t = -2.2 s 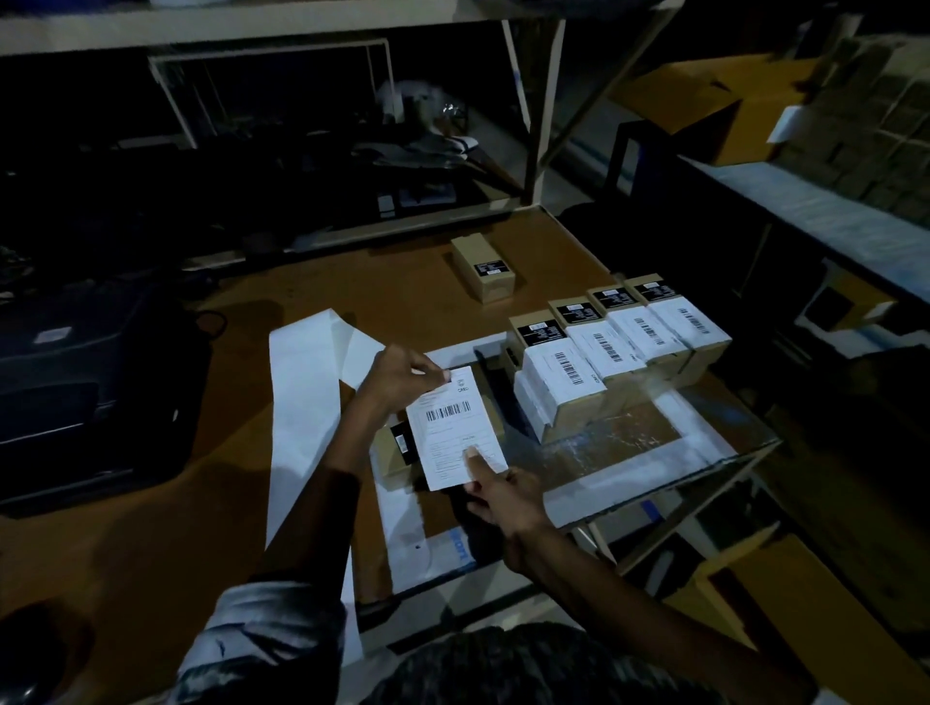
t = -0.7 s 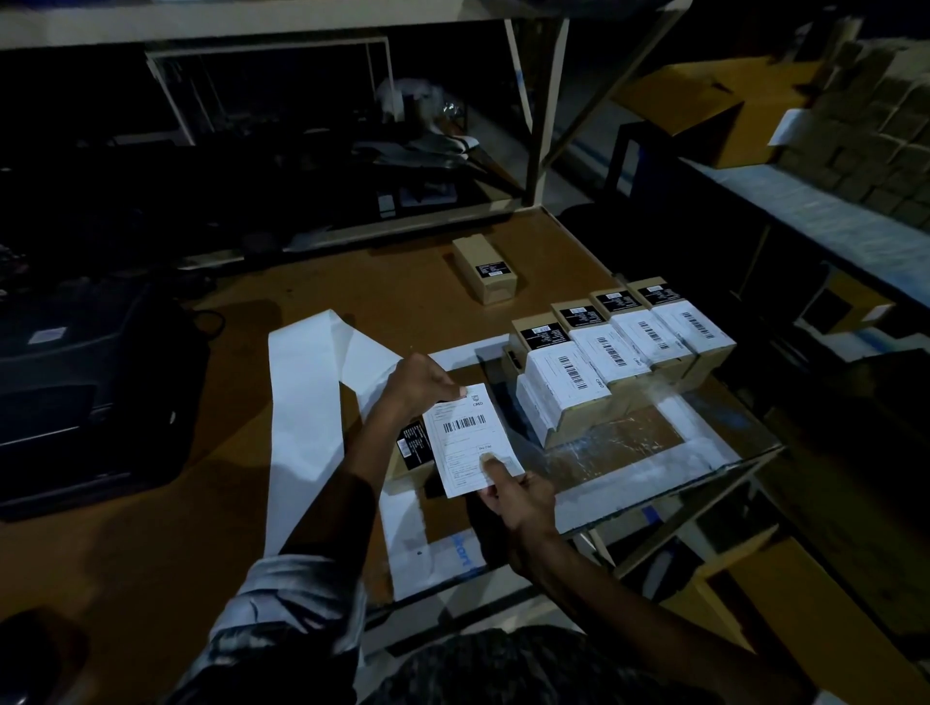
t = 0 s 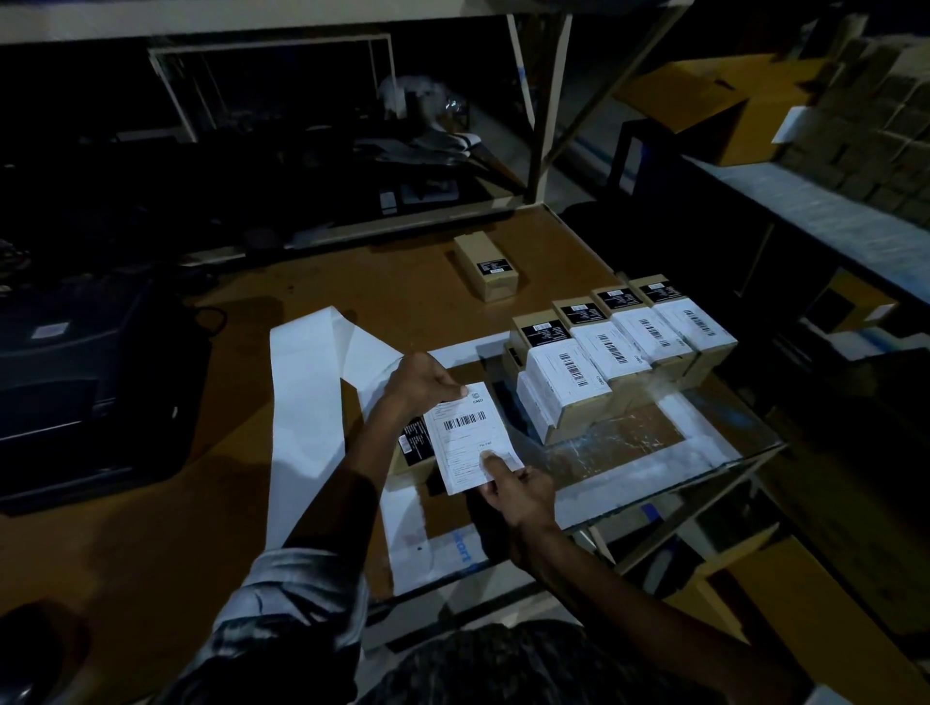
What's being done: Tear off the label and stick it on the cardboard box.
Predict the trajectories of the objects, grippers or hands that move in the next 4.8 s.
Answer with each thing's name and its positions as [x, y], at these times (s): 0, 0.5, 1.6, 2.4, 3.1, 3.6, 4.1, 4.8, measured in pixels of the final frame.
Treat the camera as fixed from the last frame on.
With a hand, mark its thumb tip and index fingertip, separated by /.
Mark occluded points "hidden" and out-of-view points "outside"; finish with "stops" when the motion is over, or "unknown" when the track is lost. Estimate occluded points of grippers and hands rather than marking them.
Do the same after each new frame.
left hand: [467, 393]/[460, 394] [472, 402]/[459, 399] [433, 408]/[424, 391] [447, 412]/[432, 398] [438, 411]/[427, 418] [436, 408]/[422, 422] [437, 411]/[424, 419] [467, 446]/[442, 417]
right hand: [481, 459]/[482, 466] [480, 461]/[481, 466] [530, 453]/[531, 480] [463, 423]/[447, 406] [462, 405]/[475, 398] [461, 405]/[475, 399] [464, 405]/[478, 402] [486, 440]/[471, 389]

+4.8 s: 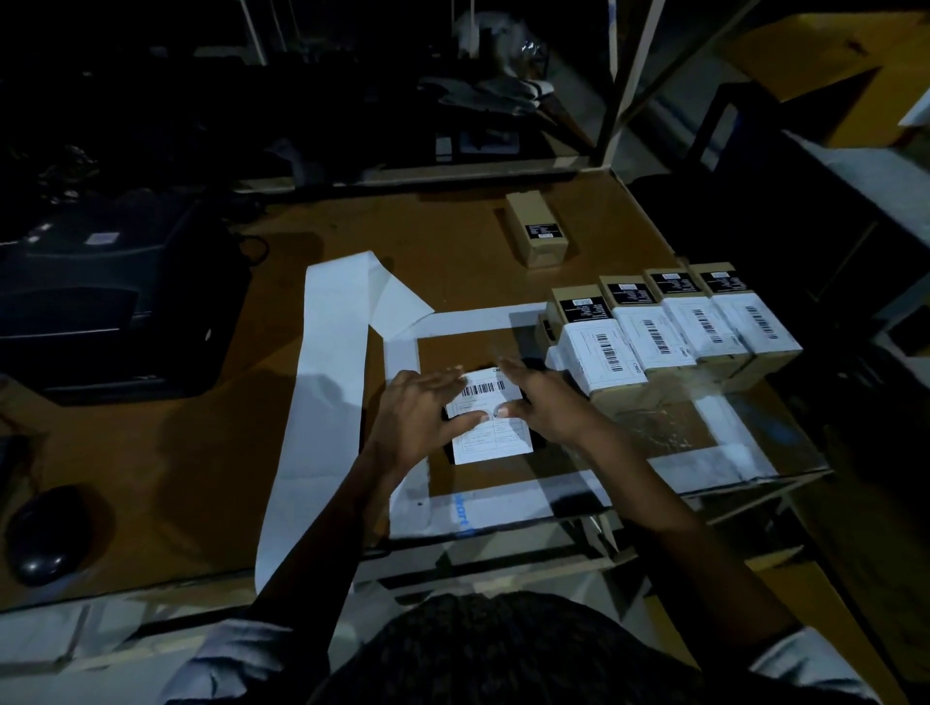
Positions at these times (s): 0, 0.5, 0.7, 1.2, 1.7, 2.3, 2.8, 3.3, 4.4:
small cardboard box with black sticker: [468, 408] [458, 388] [458, 368] [459, 363] [458, 364] [461, 382] [458, 361] stops
white barcode shipping label: [488, 414] [478, 393] [475, 372] [473, 362] [474, 368] [474, 387] [465, 359] [464, 353] [463, 348]
left hand: [482, 413]/[462, 379] [475, 371]/[453, 357] [469, 345]/[438, 356] [469, 359]/[454, 337] [467, 343]/[453, 338] [468, 407]/[464, 361] [445, 392]/[442, 347] [440, 384]/[431, 349] [450, 375]/[431, 346]
right hand: [503, 410]/[497, 356] [497, 385]/[488, 369] [491, 351]/[490, 352] [492, 365]/[482, 331] [484, 342]/[490, 351] [495, 413]/[482, 367] [464, 366]/[475, 324] [441, 381]/[461, 337] [434, 377]/[460, 330]

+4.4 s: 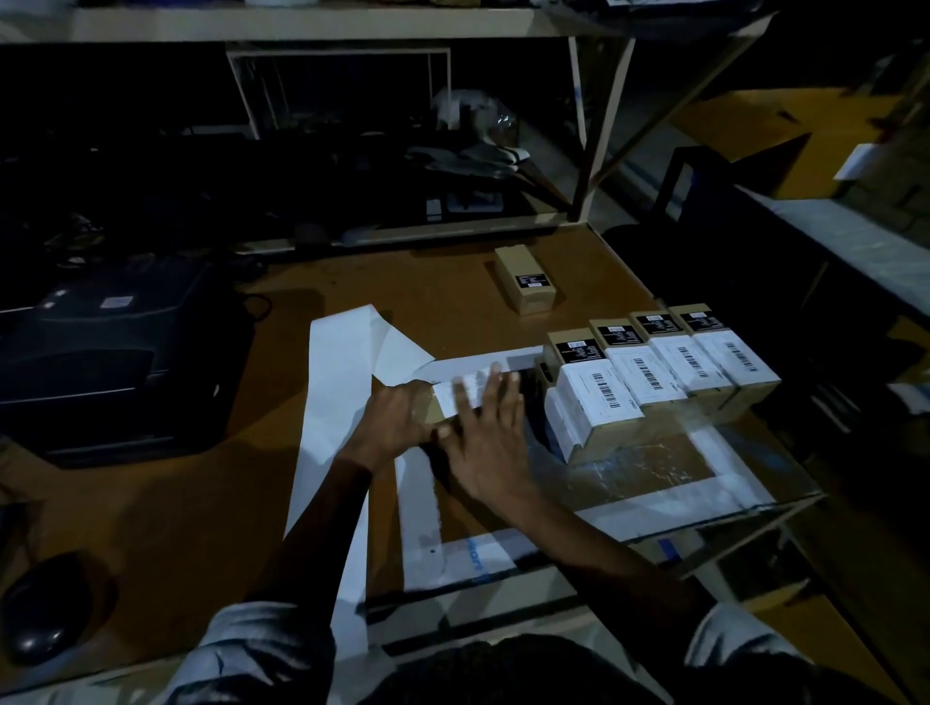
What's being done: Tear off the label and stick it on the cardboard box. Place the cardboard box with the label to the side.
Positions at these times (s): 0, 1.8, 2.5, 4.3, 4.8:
small cardboard box with black sticker: [459, 401] [511, 424] [522, 402] [529, 405] [529, 405]
white barcode shipping label: [468, 392] [521, 437] [527, 415] [535, 423] [535, 423]
small cardboard box with black sticker: [525, 279] [525, 279] [525, 279] [504, 299] [407, 353]
left hand: [457, 419]/[435, 392] [493, 447]/[476, 405] [498, 428]/[494, 392] [500, 329]/[472, 303] [390, 398]/[356, 361]
right hand: [442, 421]/[464, 375] [512, 478]/[541, 442] [503, 441]/[538, 434] [506, 280]/[526, 281] [452, 373]/[435, 331]

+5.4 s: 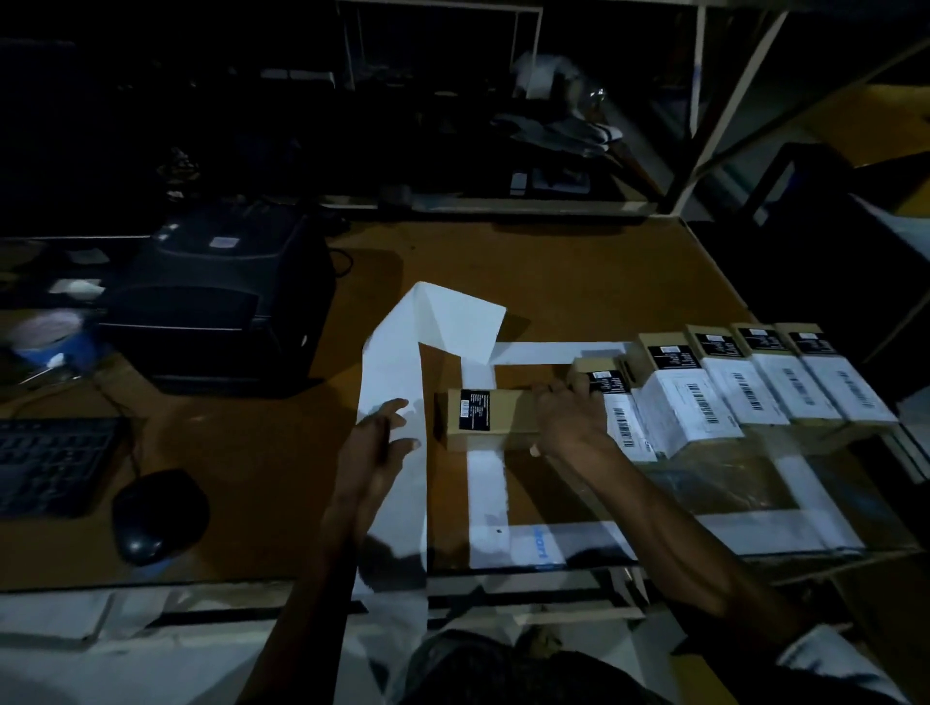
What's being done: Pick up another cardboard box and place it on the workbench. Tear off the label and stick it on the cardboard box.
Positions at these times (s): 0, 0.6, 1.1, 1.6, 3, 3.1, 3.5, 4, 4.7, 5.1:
white barcode shipping label: hidden hidden hidden hidden [370, 259] [384, 263] [398, 283] [411, 298] [341, 229] [277, 118]
long white label backing strip: [395, 429] [399, 430] [394, 308] [390, 289] [386, 426] [384, 428] [384, 434] [383, 436] [381, 392] [392, 382]
left hand: [415, 437]/[406, 404] [412, 469]/[406, 435] [411, 369]/[365, 328] [371, 208]/[358, 179] [370, 321]/[364, 298] [380, 322]/[370, 304] [407, 326]/[399, 310] [400, 327]/[399, 328] [290, 173]/[287, 185] [184, 76]/[188, 104]
right hand: [534, 455]/[539, 394] [401, 336]/[432, 322] [412, 107]/[421, 90] [402, 139]/[420, 110] [411, 334]/[408, 322] [413, 336]/[411, 323] [406, 339]/[399, 320] [400, 341]/[393, 334] [420, 333]/[421, 318] [448, 331]/[446, 315]

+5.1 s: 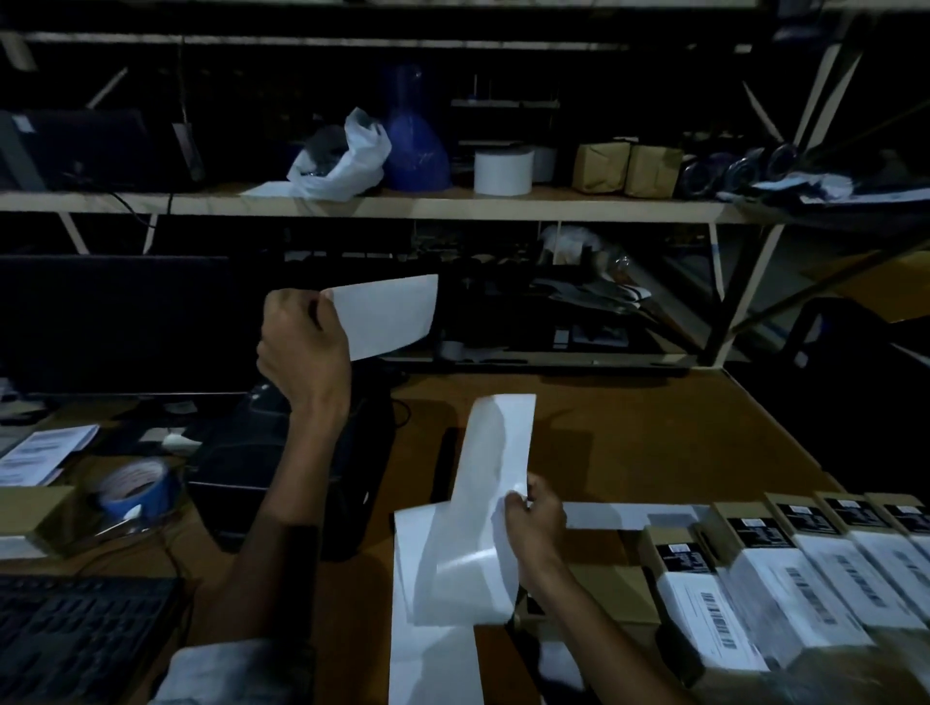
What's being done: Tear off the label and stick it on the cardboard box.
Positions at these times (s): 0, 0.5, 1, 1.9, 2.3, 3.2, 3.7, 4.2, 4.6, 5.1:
white barcode shipping label: [382, 315] [460, 396] [456, 382] [638, 459] [636, 482] [586, 516] [478, 495] [497, 324] [561, 399] [619, 562]
long white label backing strip: [458, 552] [451, 531] [457, 578] [451, 546] [431, 531] [437, 543] [441, 531] [459, 505] [449, 508] [445, 503]
left hand: [320, 292]/[315, 308] [408, 400]/[407, 404] [451, 412]/[446, 414] [495, 581]/[486, 562] [465, 568]/[477, 526] [475, 373]/[478, 365] [489, 339]/[491, 329] [465, 507]/[458, 484] [433, 450]/[403, 380] [556, 491]/[564, 485]
right hand: [512, 494]/[510, 476] [482, 402]/[477, 405] [558, 437]/[510, 475] [629, 497]/[628, 480] [628, 518]/[632, 498] [585, 544]/[582, 531] [473, 505]/[466, 502] [492, 349]/[494, 350] [558, 425]/[555, 423] [629, 597]/[626, 588]

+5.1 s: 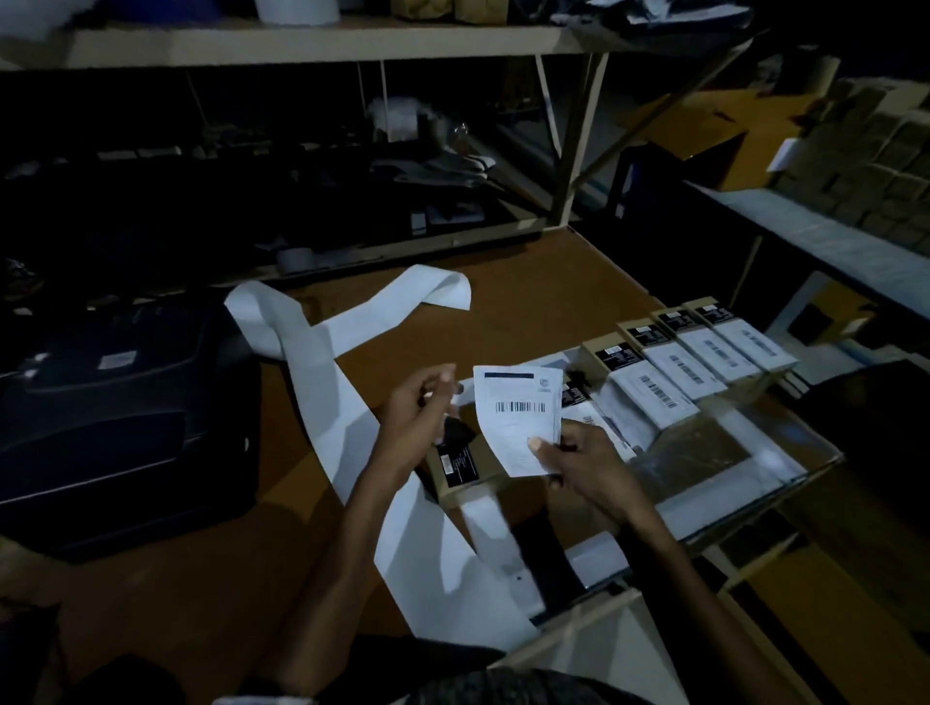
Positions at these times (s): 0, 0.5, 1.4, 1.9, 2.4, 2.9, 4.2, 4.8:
white barcode shipping label: [519, 417] [507, 444] [529, 450] [510, 456] [518, 457] [521, 455] [518, 461] [517, 464]
left hand: [451, 374]/[457, 365] [515, 394]/[514, 399] [526, 400]/[524, 398] [502, 405]/[501, 401] [511, 408]/[510, 404] [517, 406]/[515, 404] [515, 421]/[514, 417] [493, 436]/[454, 384]
right hand: [532, 443]/[527, 436] [529, 468]/[567, 416] [536, 472]/[523, 481] [520, 472]/[520, 480] [529, 475]/[528, 478] [532, 473]/[531, 473] [530, 477]/[533, 478] [527, 486]/[529, 496]

